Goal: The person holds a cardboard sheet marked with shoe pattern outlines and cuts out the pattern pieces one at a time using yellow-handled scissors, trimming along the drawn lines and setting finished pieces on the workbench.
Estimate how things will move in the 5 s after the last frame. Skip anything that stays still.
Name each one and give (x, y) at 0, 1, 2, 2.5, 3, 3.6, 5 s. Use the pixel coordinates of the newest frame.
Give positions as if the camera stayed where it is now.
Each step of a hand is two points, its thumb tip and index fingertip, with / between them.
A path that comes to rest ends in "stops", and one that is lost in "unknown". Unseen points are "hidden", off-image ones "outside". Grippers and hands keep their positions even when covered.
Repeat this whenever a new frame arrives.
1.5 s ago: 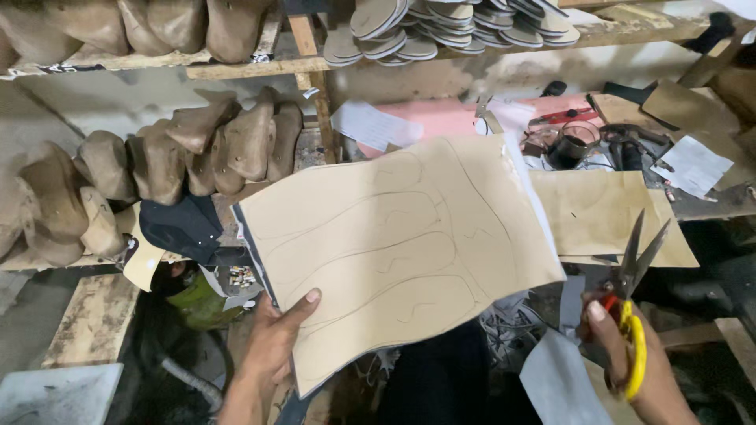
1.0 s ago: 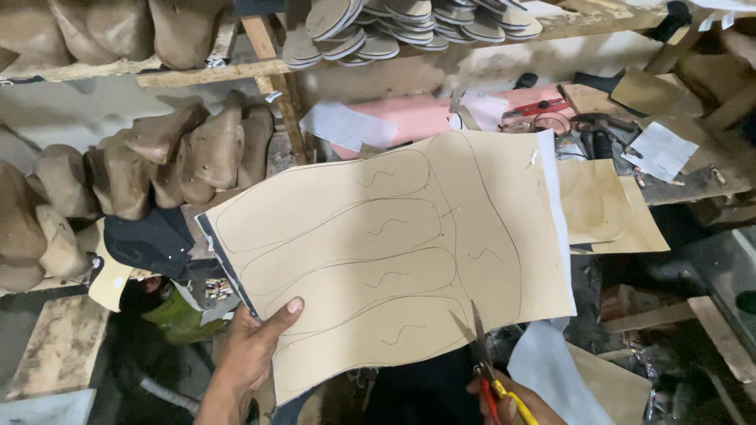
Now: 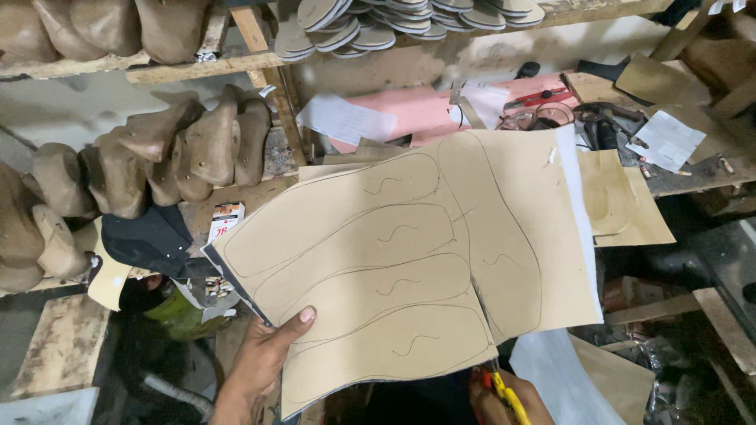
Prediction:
yellow-handled scissors: (495, 368) (531, 378) (598, 381) (662, 387) (673, 298) (739, 250) outside
cardboard sheet with several sole outlines: (402, 266) (441, 360) outside outside hidden hidden hidden
left hand: (308, 316)/(306, 290) (316, 364)/(320, 333) outside/(348, 401) outside outside/(418, 379) outside/(391, 371) outside/(530, 379)
right hand: (473, 386)/(471, 382) outside/(542, 412) (586, 414)/(560, 403) (656, 421)/(616, 411) (662, 312)/(660, 363) (724, 250)/(707, 306) outside

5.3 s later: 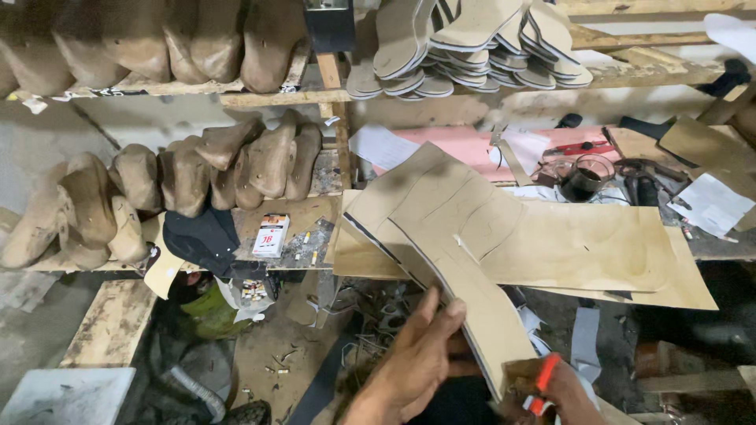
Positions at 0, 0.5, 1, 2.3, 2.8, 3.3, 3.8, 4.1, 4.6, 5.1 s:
yellow-handled scissors: (543, 385) (510, 398) (496, 413) (488, 408) (485, 405) (495, 411) (496, 424) outside outside outside
cardboard insole piece: (472, 295) (388, 226) (366, 188) (319, 173) (319, 173) (322, 192) (289, 210) (279, 219) hidden hidden
left hand: (452, 314)/(454, 282) (414, 293)/(391, 254) (431, 302)/(404, 259) (416, 303)/(385, 252) (414, 302)/(384, 255) (430, 343)/(405, 288) (426, 352)/(396, 288) (424, 363)/(400, 290) (437, 361)/(418, 310) (440, 370)/(421, 306)
right hand: (535, 363)/(530, 351) (493, 402)/(482, 395) (476, 392)/(459, 401) outside/(468, 408) (462, 422)/(469, 399) outside/(461, 389) outside/(464, 420) outside outside outside

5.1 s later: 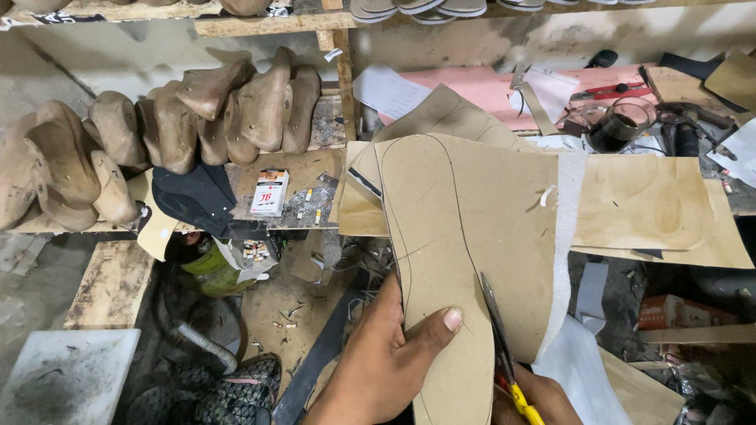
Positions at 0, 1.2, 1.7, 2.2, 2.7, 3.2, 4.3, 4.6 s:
yellow-handled scissors: (504, 360) (513, 362) (502, 356) (515, 350) (519, 347) (523, 361) stops
cardboard insole piece: (446, 269) (461, 298) (459, 306) (485, 342) (492, 346) (500, 370) (488, 374) (483, 373)
left hand: (456, 313)/(436, 261) (465, 301)/(461, 274) (454, 294)/(452, 265) (479, 322)/(472, 283) (483, 316)/(475, 276) (488, 313)/(483, 286) (485, 309)/(486, 298) (488, 309)/(488, 294)
right hand: (496, 392)/(482, 356) (516, 372)/(502, 362) (502, 386)/(488, 350) (505, 385)/(486, 350) (509, 388)/(491, 364) (504, 396)/(493, 344) (510, 385)/(492, 344) (512, 388)/(495, 354)

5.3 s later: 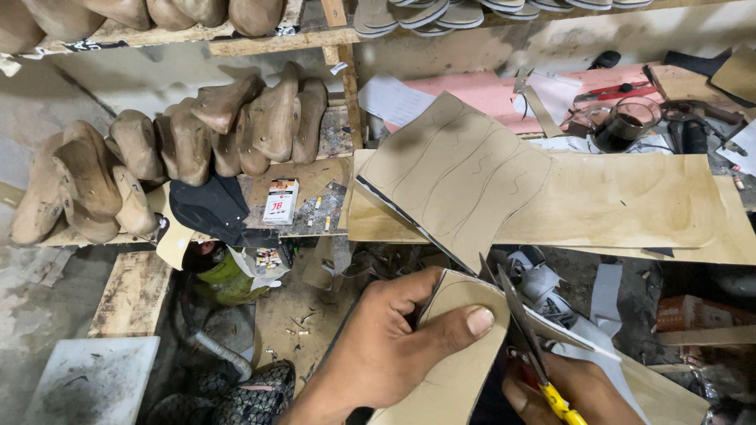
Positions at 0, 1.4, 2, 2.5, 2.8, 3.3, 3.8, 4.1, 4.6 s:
yellow-handled scissors: (536, 364) (538, 351) (530, 375) (538, 377) (537, 378) (541, 381) (546, 388) (547, 388) (545, 395)
cardboard insole piece: (455, 366) (284, 197) (333, 322) (321, 308) (313, 282) (313, 250) (323, 231) (338, 201) (372, 186)
left hand: (484, 319)/(486, 308) (383, 288)/(350, 248) (492, 326)/(458, 294) (493, 323)/(467, 290) (488, 321)/(467, 283) (494, 327)/(480, 292) (492, 338)/(473, 287) (492, 341)/(482, 291) (485, 351)/(483, 321)
right hand: (520, 397)/(513, 380) (512, 382)/(516, 365) (492, 389)/(488, 363) (500, 388)/(488, 359) (500, 389)/(496, 364) (506, 390)/(504, 370) (508, 401)/(510, 372) (518, 411)/(521, 383) (530, 421)/(529, 400)

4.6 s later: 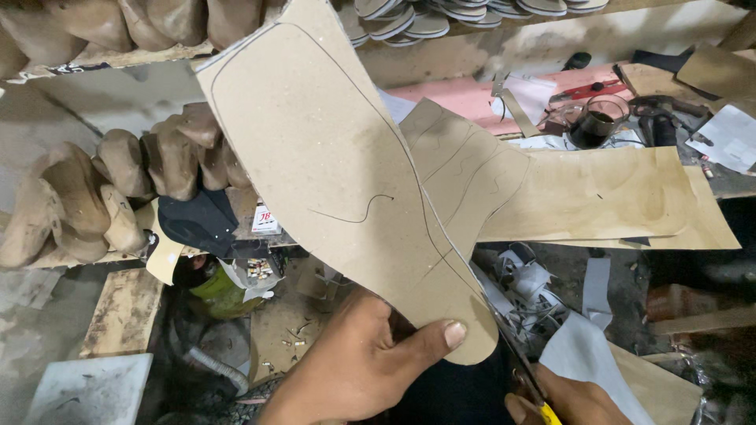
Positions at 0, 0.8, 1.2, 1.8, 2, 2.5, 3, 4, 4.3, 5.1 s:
yellow-handled scissors: (529, 380) (518, 374) (518, 376) (516, 378) (518, 378) (515, 351) (517, 330) (516, 371) (517, 376) (500, 349)
cardboard insole piece: (352, 189) (394, 218) (398, 224) (431, 261) (426, 261) (450, 295) (444, 293) (442, 322) (442, 318) (453, 340)
left hand: (457, 329)/(456, 305) (458, 324)/(448, 284) (452, 319)/(441, 273) (460, 330)/(447, 279) (464, 331)/(447, 275) (472, 340)/(451, 285) (482, 335)/(453, 280) (468, 334)/(443, 285) (465, 335)/(442, 284) (454, 292)/(448, 258)
right hand: (516, 405)/(515, 385) (517, 404)/(510, 383) (519, 397)/(513, 384) (519, 391)/(504, 356) (518, 396)/(505, 358) (513, 386)/(495, 356) (523, 392)/(505, 357) (510, 396)/(493, 351) (515, 389)/(501, 361) (490, 379)/(473, 343)

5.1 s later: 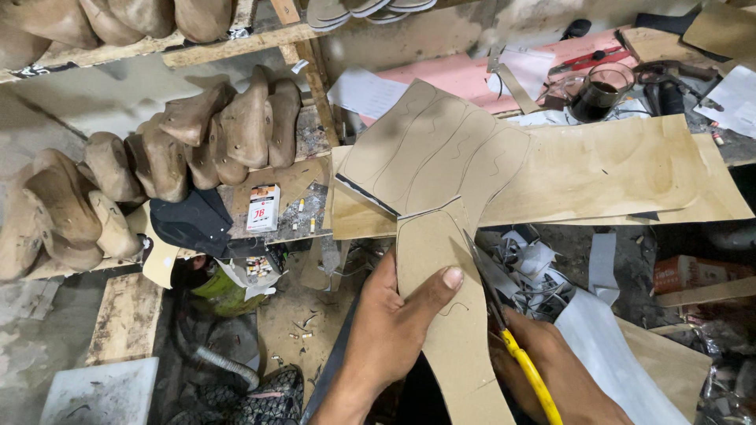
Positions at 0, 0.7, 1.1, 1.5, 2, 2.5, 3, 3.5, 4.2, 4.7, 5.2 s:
yellow-handled scissors: (502, 325) (501, 320) (509, 331) (525, 336) (554, 355) (577, 368) (572, 368) (503, 341) (514, 336) (523, 339) (523, 342)
cardboard insole piece: (455, 319) (460, 342) (458, 350) (457, 367) (441, 390) (428, 405) (408, 400) (320, 295) (322, 313) (296, 299) (286, 242)
left hand: (454, 274)/(447, 241) (455, 275)/(457, 249) (462, 286)/(465, 263) (476, 304)/(477, 268) (482, 336)/(481, 297) (481, 355)/(490, 321) (438, 351)/(455, 307) (430, 282)/(423, 257) (443, 292)/(431, 267) (438, 297)/(433, 270) (420, 290)/(419, 261)
right hand: (494, 354)/(477, 321) (491, 350)/(474, 313) (495, 359)/(476, 326) (508, 366)/(495, 326) (540, 391)/(542, 377) (573, 396)/(581, 380) (579, 400)/(587, 389) (469, 357)/(476, 334) (476, 351)/(475, 328) (486, 355)/(486, 337) (497, 364)/(500, 342)

